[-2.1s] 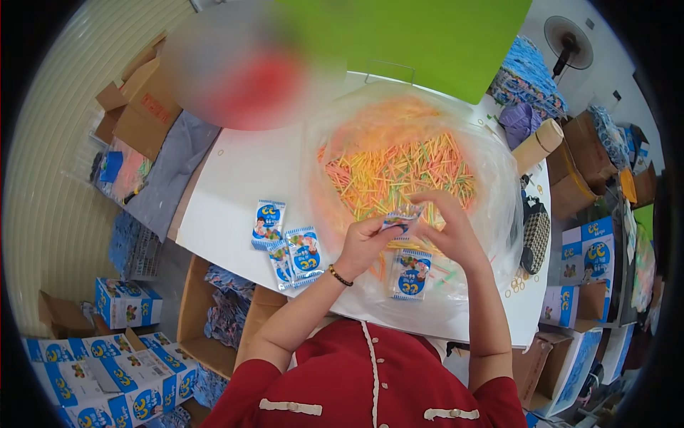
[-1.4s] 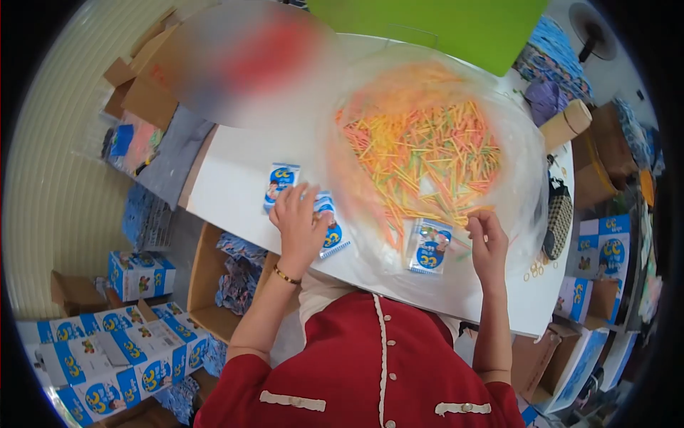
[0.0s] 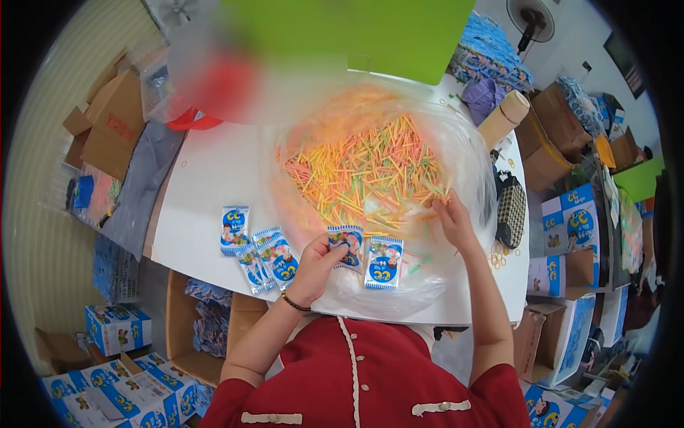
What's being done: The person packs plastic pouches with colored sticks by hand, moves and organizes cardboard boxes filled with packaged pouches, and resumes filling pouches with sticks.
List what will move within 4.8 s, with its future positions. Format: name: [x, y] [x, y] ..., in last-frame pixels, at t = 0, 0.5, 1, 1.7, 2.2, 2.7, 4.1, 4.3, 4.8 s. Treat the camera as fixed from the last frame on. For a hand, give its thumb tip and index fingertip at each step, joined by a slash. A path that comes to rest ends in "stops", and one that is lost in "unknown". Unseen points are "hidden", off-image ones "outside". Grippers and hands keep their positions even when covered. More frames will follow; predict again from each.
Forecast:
blue and white pouch: [345, 247] [349, 231] [362, 228] [353, 241] [349, 248] [356, 255] [283, 258] stops
bunch of colored sticks: [439, 196] [424, 193] [427, 199] [405, 223] [398, 231] [375, 242] hidden hidden hidden
left hand: [346, 246]/[350, 238] [344, 230]/[354, 225] [349, 228]/[358, 225] [341, 240]/[351, 233] [349, 257]/[354, 247] [352, 261]/[356, 251] [278, 242]/[273, 229] [352, 254]/[340, 251] [365, 254]/[358, 255]
right hand: [434, 206]/[432, 198] [417, 197]/[414, 191] [431, 187]/[420, 188] [383, 224]/[373, 230] [406, 221]/[396, 228] [373, 236]/[364, 242] [390, 274]/[390, 269] [417, 241]/[417, 236] [390, 267]/[390, 263]

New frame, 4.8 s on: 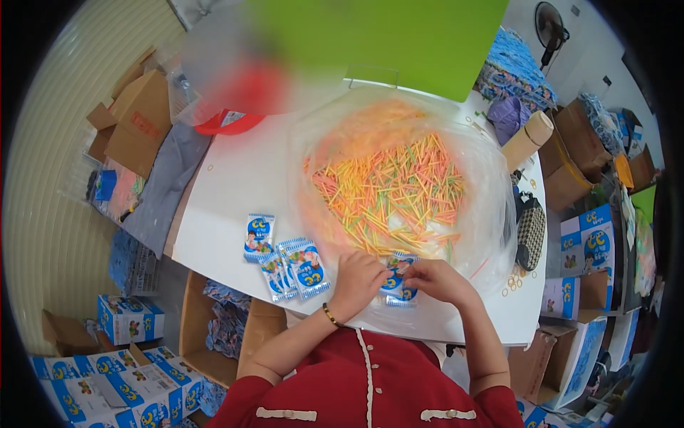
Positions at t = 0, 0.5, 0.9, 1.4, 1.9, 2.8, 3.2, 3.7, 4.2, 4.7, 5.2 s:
blue and white pouch: [400, 278] [369, 287] [355, 269] [361, 246] [351, 252] [362, 251] [370, 258] [372, 245] [375, 247] [387, 206] [366, 232]
bunch of colored sticks: hidden hidden [379, 148] [383, 198] [389, 182] [410, 200] [407, 210] [430, 211] [391, 226] [388, 203] hidden
left hand: [387, 271]/[380, 272] [362, 285]/[369, 272] [351, 269]/[361, 260] [352, 240]/[364, 237] [343, 244]/[355, 241] [354, 243]/[365, 241] [362, 249]/[374, 248] [368, 244]/[373, 238] [370, 247]/[375, 237] [378, 218]/[383, 203] [366, 240]/[365, 212]
right hand: [410, 285]/[411, 281] [375, 154]/[356, 148] [378, 155]/[373, 150] [381, 203]/[381, 196] [384, 187]/[396, 186] [410, 190]/[403, 187] [406, 212]/[402, 207] [430, 208]/[418, 207] [380, 233]/[370, 220] [403, 216]/[394, 199] [384, 238]/[379, 228]

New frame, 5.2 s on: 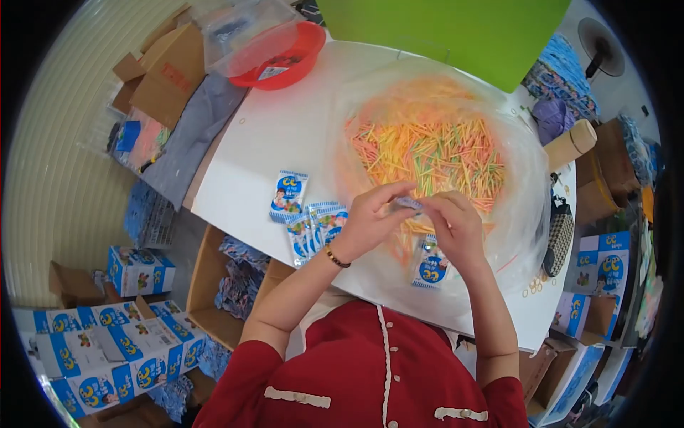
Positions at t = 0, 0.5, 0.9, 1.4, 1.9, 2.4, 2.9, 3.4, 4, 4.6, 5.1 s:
blue and white pouch: [407, 204] [331, 243] stops
blue and white pouch: [432, 263] [432, 263] [432, 261] [391, 255] [386, 242] [408, 228] [408, 222] [419, 223] [414, 228] [413, 231] [420, 238]
bunch of colored sticks: hidden hidden hidden hidden [436, 163] [466, 182] [462, 203] [455, 203] [439, 210] [465, 192] [458, 215]
left hand: [407, 213]/[410, 183] [395, 250]/[387, 237] [421, 253]/[414, 250] [386, 254]/[395, 241] [384, 237]/[393, 230] [405, 225]/[416, 222] [405, 219]/[412, 219] [415, 232]/[420, 224] [408, 229]/[416, 223] [407, 231]/[414, 231] [414, 242]/[419, 237]
right hand: [427, 213]/[424, 202] [459, 262]/[461, 257] [442, 274]/[447, 273] [402, 156]/[385, 141] [427, 170]/[423, 152] [468, 181]/[464, 170] [470, 190]/[462, 187] [453, 202]/[446, 200] [446, 203]/[442, 199] [465, 195]/[461, 195] [459, 208]/[450, 211]

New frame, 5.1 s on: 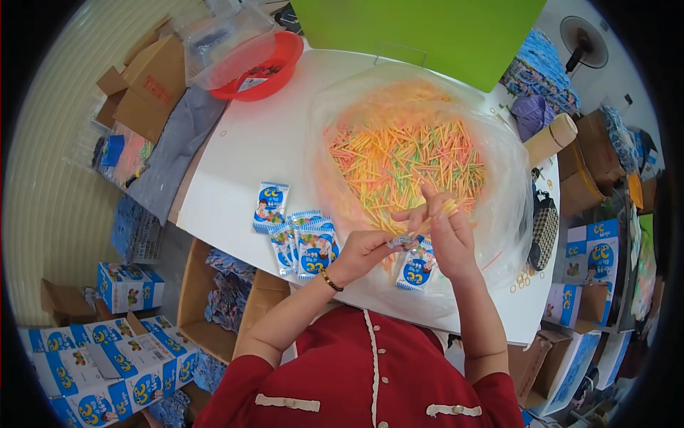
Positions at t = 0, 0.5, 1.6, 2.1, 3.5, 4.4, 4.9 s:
blue and white pouch: [402, 242] [402, 243] [400, 223] [323, 253] [318, 247] stops
blue and white pouch: [417, 265] [417, 265] [417, 265] [417, 265] [374, 243] [403, 206] [386, 203]
bunch of colored sticks: hidden hidden hidden hidden [415, 187] [427, 189] [435, 202]
left hand: [396, 246]/[400, 241] [388, 247]/[398, 238] [398, 237]/[406, 209] [344, 245]/[335, 230] [372, 237]/[379, 231] [397, 195]/[405, 191] [385, 198]/[392, 197]
right hand: [436, 210]/[428, 214] [430, 215]/[422, 221] [417, 228]/[424, 221] [446, 250]/[447, 249] [411, 189]/[406, 180] [428, 185]/[423, 179] [435, 193]/[428, 192]

